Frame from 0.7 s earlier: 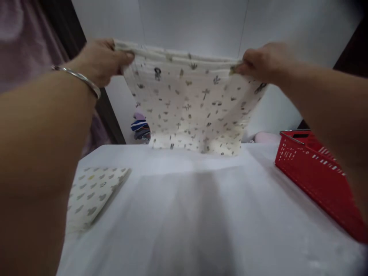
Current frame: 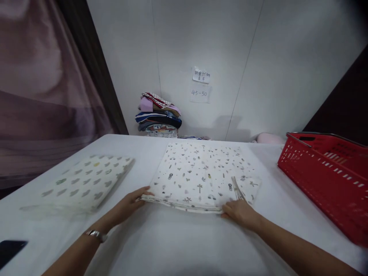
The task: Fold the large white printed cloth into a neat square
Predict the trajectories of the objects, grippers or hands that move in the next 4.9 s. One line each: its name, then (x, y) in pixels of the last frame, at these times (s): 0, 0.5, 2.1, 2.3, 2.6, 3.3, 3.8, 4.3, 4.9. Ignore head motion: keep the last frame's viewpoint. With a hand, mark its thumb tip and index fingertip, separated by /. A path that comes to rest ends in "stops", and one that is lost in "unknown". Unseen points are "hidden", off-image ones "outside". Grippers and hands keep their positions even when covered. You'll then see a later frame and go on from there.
large white printed cloth: (201, 175) (197, 192) (195, 189) (204, 194) (207, 195) (213, 194) stops
left hand: (148, 201)/(153, 197) (128, 232)/(134, 224) unknown
right hand: (222, 214)/(226, 216) (217, 243)/(220, 242) (285, 236)/(293, 240) (297, 236)/(304, 240) (308, 243)/(310, 239) (238, 245)/(233, 244) (239, 245)/(234, 243) (238, 242)/(237, 249) (238, 248)/(234, 246)

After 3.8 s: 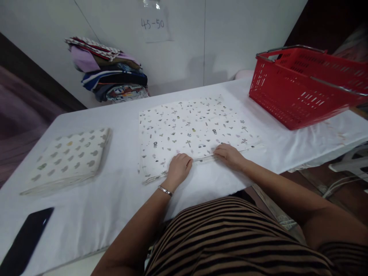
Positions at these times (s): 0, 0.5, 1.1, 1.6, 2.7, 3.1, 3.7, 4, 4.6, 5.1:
left hand: (192, 160)/(192, 163) (202, 161)/(203, 162) (203, 157)/(204, 158) (204, 159)/(204, 157) (203, 161)/(202, 161) (202, 163)/(202, 161) (203, 161)/(205, 162) (207, 159)/(207, 162) (207, 163)/(209, 164) (203, 164)/(204, 164)

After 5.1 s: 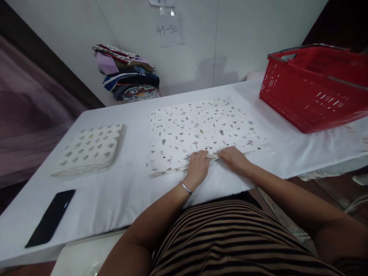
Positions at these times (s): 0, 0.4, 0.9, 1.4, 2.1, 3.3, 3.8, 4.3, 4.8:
large white printed cloth: (203, 132) (203, 132) (203, 133) (204, 132) (204, 134) (205, 138) stops
left hand: (207, 162)/(209, 162) (206, 164)/(207, 164) (206, 164)/(207, 163) (196, 165)/(197, 165) (194, 168)/(196, 168) (181, 171)/(184, 170) (177, 170)/(178, 170) (171, 175)/(174, 173) (164, 175)/(166, 174)
right hand: (221, 157)/(217, 156) (221, 159)/(217, 158) (215, 161)/(211, 158) (215, 161)/(211, 160) (207, 162)/(203, 159) (190, 167)/(186, 164) (189, 166)/(186, 166) (185, 170)/(182, 169) (181, 170)/(178, 169)

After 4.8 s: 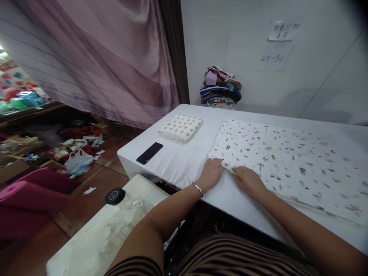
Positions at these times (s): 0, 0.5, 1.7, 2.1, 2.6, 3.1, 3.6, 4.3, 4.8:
large white printed cloth: (282, 161) (278, 159) (277, 159) stops
left hand: (220, 169)/(220, 170) (214, 170)/(216, 171) (202, 165)/(203, 166) (204, 162)/(203, 163) (206, 162)/(204, 159) (205, 164)/(203, 157) stops
right hand: (236, 175)/(232, 173) (229, 173)/(226, 171) (223, 172)/(221, 172) (219, 170)/(217, 170) (210, 168)/(210, 166) (209, 164)/(210, 167) (208, 166)/(210, 168) (210, 163)/(213, 169) (208, 168)/(209, 169)

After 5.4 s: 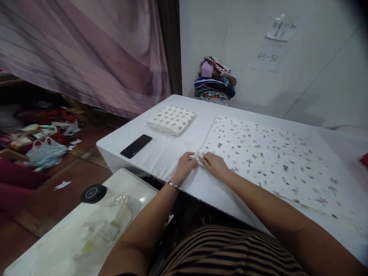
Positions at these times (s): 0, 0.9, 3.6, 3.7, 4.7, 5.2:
large white printed cloth: (265, 157) (265, 157) (251, 154) (250, 155) (255, 157) (252, 155)
left hand: (197, 161)/(195, 155) (198, 158)/(196, 155) (194, 159)/(189, 158) (195, 159)/(190, 159) (219, 146)/(217, 137) (216, 116)/(213, 117)
right hand: (202, 160)/(203, 164) (200, 163)/(200, 165) (362, 229)/(357, 225) (363, 229)/(357, 223) (298, 168)/(300, 161) (312, 144)/(312, 145)

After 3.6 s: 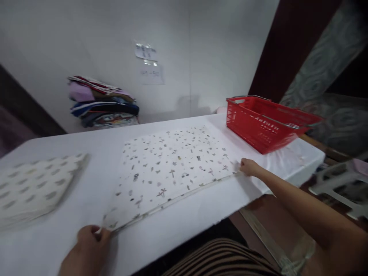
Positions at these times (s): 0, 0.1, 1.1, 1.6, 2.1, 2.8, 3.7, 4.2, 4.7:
large white printed cloth: (171, 167) (171, 168) (178, 165) stops
left hand: (103, 229)/(96, 232) (104, 228)/(98, 232) (138, 180)/(132, 171) (121, 146)/(119, 148) (125, 141)/(122, 141) (147, 141)/(143, 138) (136, 149)/(129, 146) (136, 170)/(132, 161) (141, 191)/(140, 182)
right hand: (243, 169)/(241, 167) (243, 168)/(241, 166) (208, 152)/(207, 146) (207, 130)/(208, 131) (200, 127)/(202, 128) (178, 137)/(177, 133) (198, 137)/(199, 133) (210, 151)/(211, 145) (233, 152)/(233, 154)

